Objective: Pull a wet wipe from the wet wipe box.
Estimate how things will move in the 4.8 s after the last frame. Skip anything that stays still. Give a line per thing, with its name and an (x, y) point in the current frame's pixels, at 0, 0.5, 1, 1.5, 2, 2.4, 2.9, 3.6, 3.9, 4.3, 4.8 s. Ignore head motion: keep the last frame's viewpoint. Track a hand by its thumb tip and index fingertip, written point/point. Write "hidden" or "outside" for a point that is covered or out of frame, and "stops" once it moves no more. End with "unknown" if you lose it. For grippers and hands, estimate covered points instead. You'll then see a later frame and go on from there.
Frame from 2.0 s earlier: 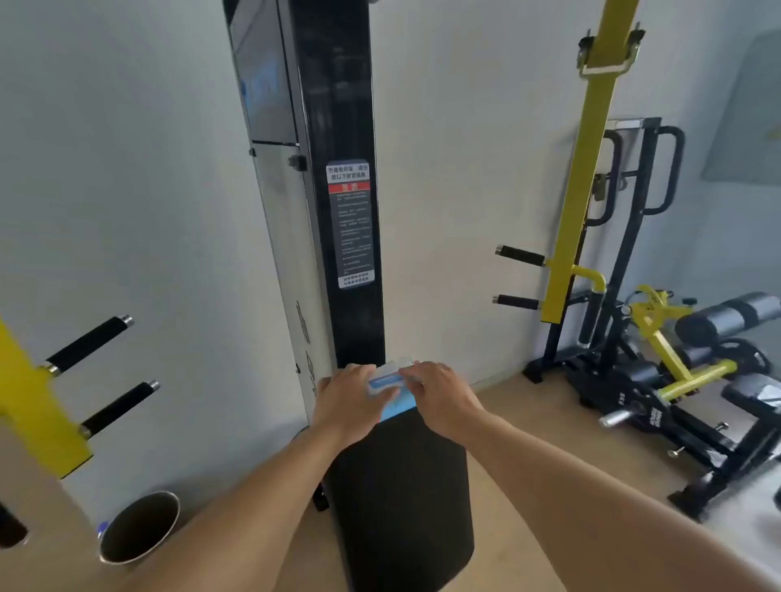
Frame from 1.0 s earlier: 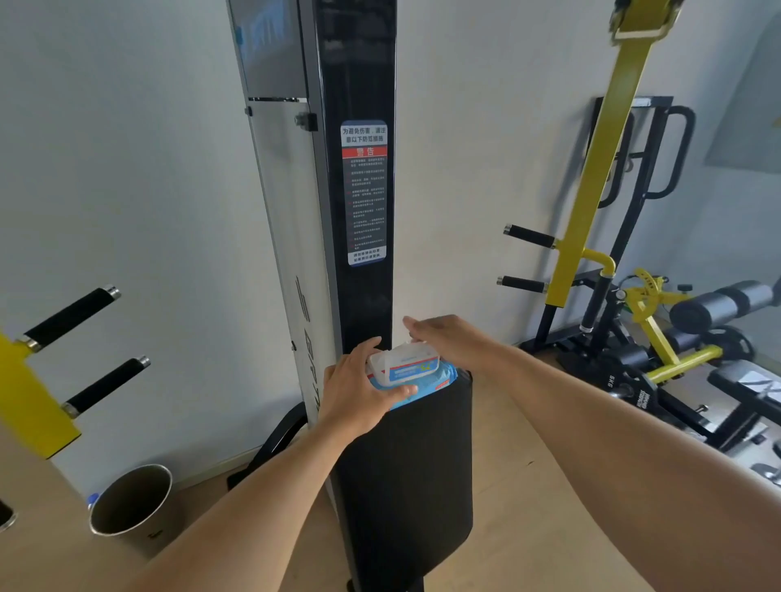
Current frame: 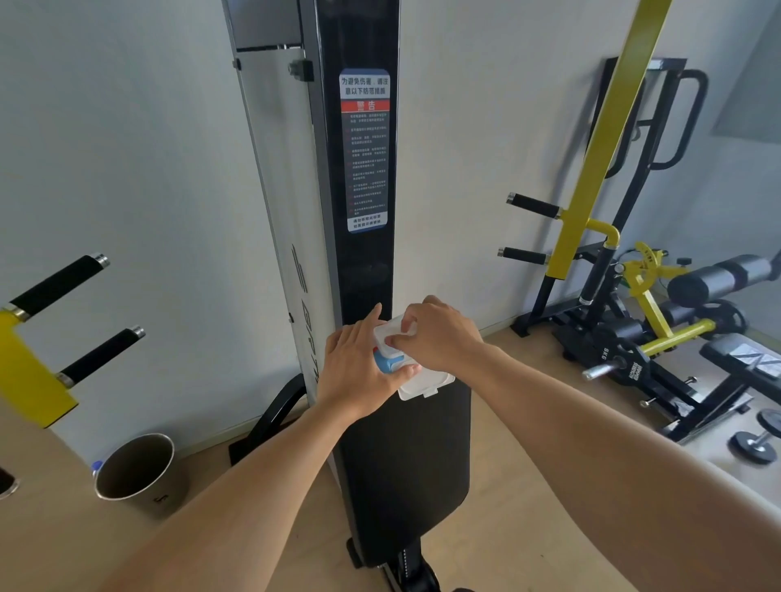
blue and white wet wipe pack: (400, 350) (411, 345) (410, 347) (408, 349) (407, 348) (409, 345) (411, 348) (414, 345) stops
white wet wipe: hidden hidden hidden hidden hidden hidden hidden (420, 270) (460, 257) hidden hidden
left hand: (415, 361)/(379, 307) (414, 359)/(393, 322) (414, 359)/(393, 325) (415, 363)/(392, 327) (415, 361)/(391, 325) (414, 359)/(398, 326) (414, 360)/(400, 329) (414, 363)/(402, 332) (419, 359)/(403, 330) (424, 364)/(388, 309) (430, 402)/(401, 313)
right hand: (389, 332)/(402, 323) (456, 301)/(447, 307) (433, 324)/(417, 323) (403, 327)/(406, 315) (409, 336)/(397, 321) (420, 321)/(406, 318) (406, 322)/(404, 311) (439, 252)/(429, 254) (480, 253)/(478, 249) (420, 319)/(421, 321) (423, 301)/(428, 313)

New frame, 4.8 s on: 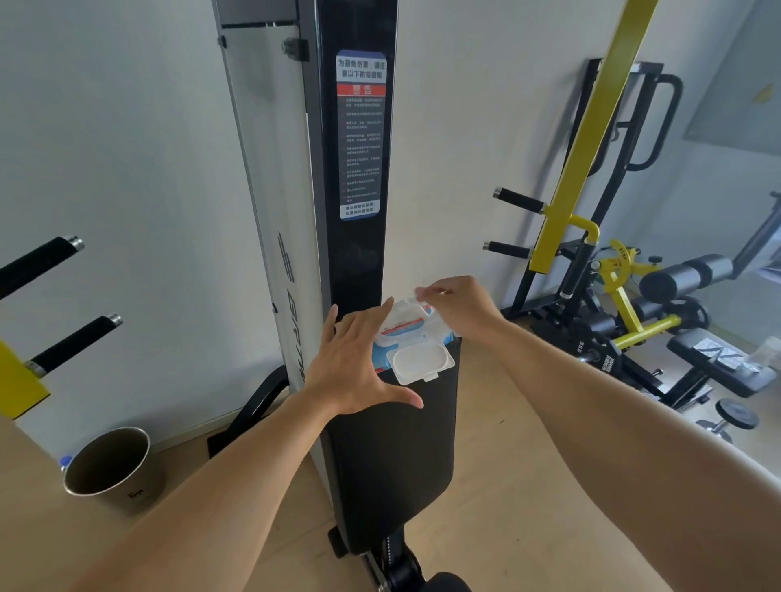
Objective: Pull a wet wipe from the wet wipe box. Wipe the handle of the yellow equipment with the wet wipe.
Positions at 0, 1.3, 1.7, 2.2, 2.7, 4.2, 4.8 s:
blue and white wet wipe pack: (405, 333) (403, 330) (387, 325) (387, 325) hidden hidden hidden
white wet wipe: hidden (493, 391) (522, 435) (662, 561) (723, 567) (600, 293) (588, 256)
left hand: (422, 390)/(392, 302) (403, 309)/(386, 300) (521, 395)/(521, 368) (675, 556)/(677, 558) (714, 555)/(726, 578) (580, 298)/(574, 293) (575, 256)/(576, 248)
right hand: (415, 290)/(418, 302) (473, 358)/(478, 346) (511, 398)/(509, 392) (678, 553)/(663, 536) (739, 566)/(739, 574) (612, 289)/(606, 292) (582, 260)/(583, 251)

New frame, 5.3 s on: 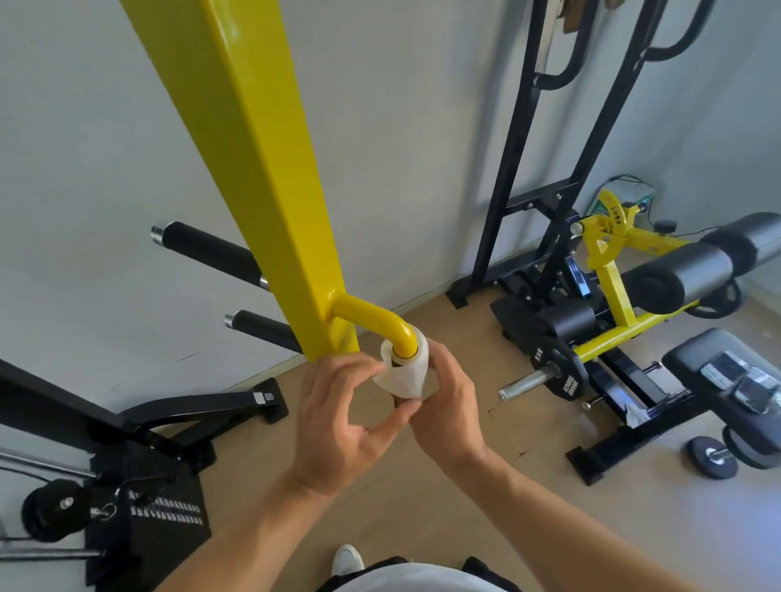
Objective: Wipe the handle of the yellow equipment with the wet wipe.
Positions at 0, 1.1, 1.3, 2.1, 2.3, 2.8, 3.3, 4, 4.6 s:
white wet wipe: (405, 372) (399, 391) (402, 367) (407, 392) (407, 375) (405, 379) (410, 372) (406, 405) (407, 399)
left hand: (415, 397)/(381, 363) (375, 383)/(379, 380) (383, 386)/(387, 356) (410, 394)/(407, 363) (404, 389)/(399, 355) (404, 378)/(398, 349) (409, 375)/(402, 346) (407, 396)/(404, 373) (399, 392)/(395, 361)
right hand: (395, 386)/(404, 345) (389, 391)/(399, 361) (392, 375)/(402, 345) (402, 395)/(404, 364) (416, 384)/(418, 355) (416, 378)/(417, 350) (421, 376)/(420, 347) (413, 399)/(414, 364) (413, 396)/(415, 362)

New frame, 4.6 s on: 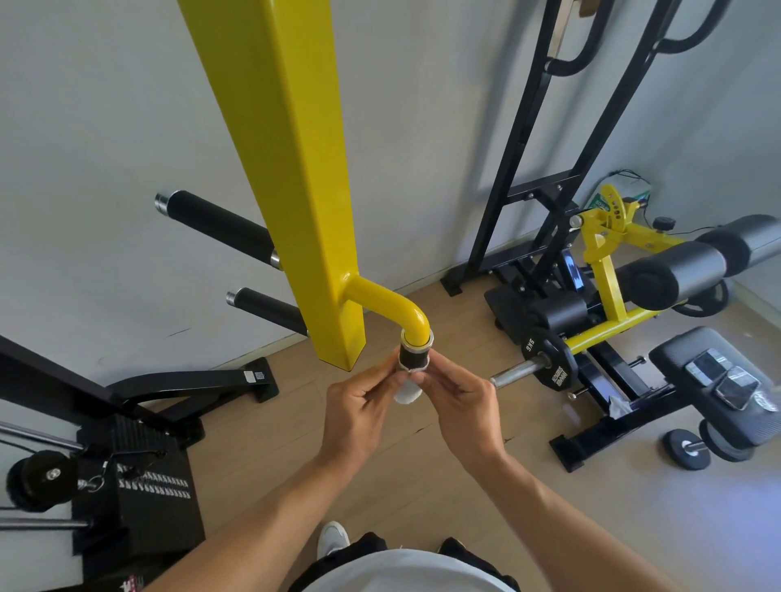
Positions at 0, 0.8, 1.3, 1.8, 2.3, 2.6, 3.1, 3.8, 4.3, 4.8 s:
white wet wipe: (410, 383) (409, 384) (413, 367) (412, 372) (409, 386) (405, 386) (416, 354) (406, 385) (415, 372) (409, 382)
left hand: (403, 375)/(399, 345) (405, 375)/(401, 349) (402, 361)/(396, 329) (406, 363)/(403, 338) (409, 378)/(401, 349) (413, 376)/(411, 354) (410, 350)/(399, 318) (416, 379)/(409, 355) (415, 367)/(406, 340) (414, 373)/(407, 348)
right hand: (417, 380)/(420, 346) (416, 378)/(416, 350) (422, 361)/(425, 337) (422, 362)/(420, 339) (420, 377)/(415, 354) (418, 380)/(410, 363) (425, 352)/(423, 331) (411, 384)/(405, 363) (419, 367)/(418, 348) (411, 374)/(407, 353)

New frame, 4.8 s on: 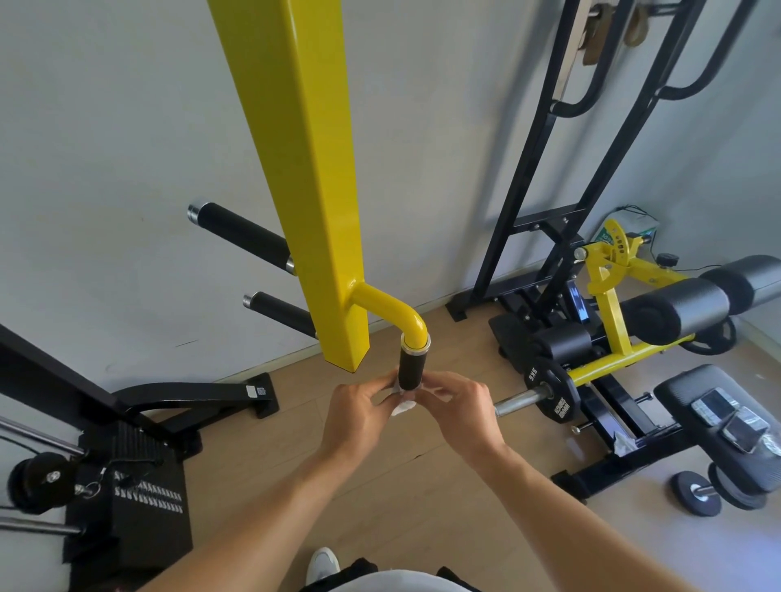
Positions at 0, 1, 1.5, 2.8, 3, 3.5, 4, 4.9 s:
white wet wipe: (405, 402) (409, 379) (394, 445) (188, 410) (186, 338) (196, 216) (220, 239) hidden
left hand: (411, 392)/(405, 367) (409, 383)/(399, 355) (394, 440)/(395, 431) (182, 393)/(188, 398) (146, 356)/(162, 333) (155, 222)/(166, 208) (199, 202)/(215, 197) (221, 199)/(221, 183)
right hand: (407, 394)/(404, 372) (408, 380)/(409, 360) (397, 447)/(398, 452) (182, 388)/(195, 410) (170, 334)/(183, 339) (165, 270)/(191, 259) (226, 223)/(234, 214) (250, 235)/(273, 217)

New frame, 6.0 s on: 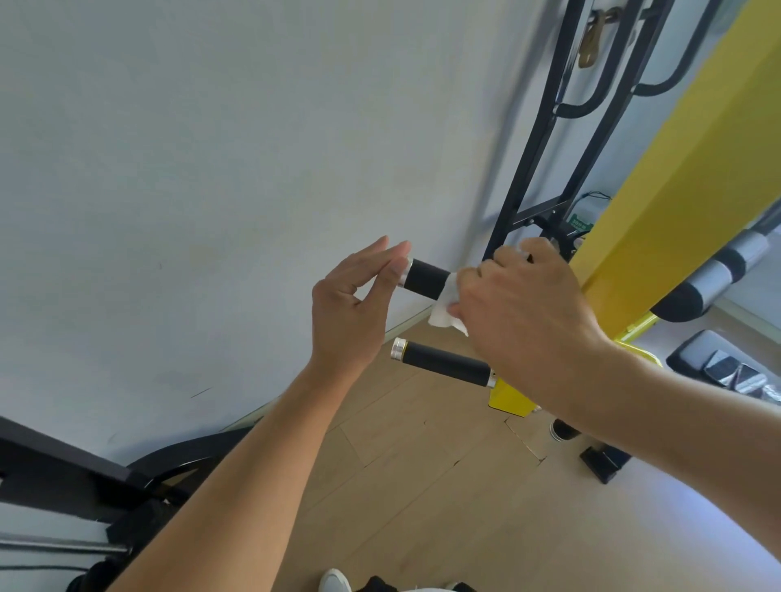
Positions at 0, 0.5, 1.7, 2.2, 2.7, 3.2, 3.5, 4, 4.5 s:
white wet wipe: (448, 305) (468, 310) (425, 284) (456, 292) (430, 300) (483, 321) (417, 291) (415, 285) (496, 314)
right hand: (460, 307)/(472, 284) (491, 315)/(508, 294) (435, 292)/(468, 286) (470, 308)/(483, 282) (414, 280)/(428, 269) (489, 311)/(501, 301) (419, 298)/(422, 283) (400, 290)/(429, 273) (527, 318)/(537, 326)

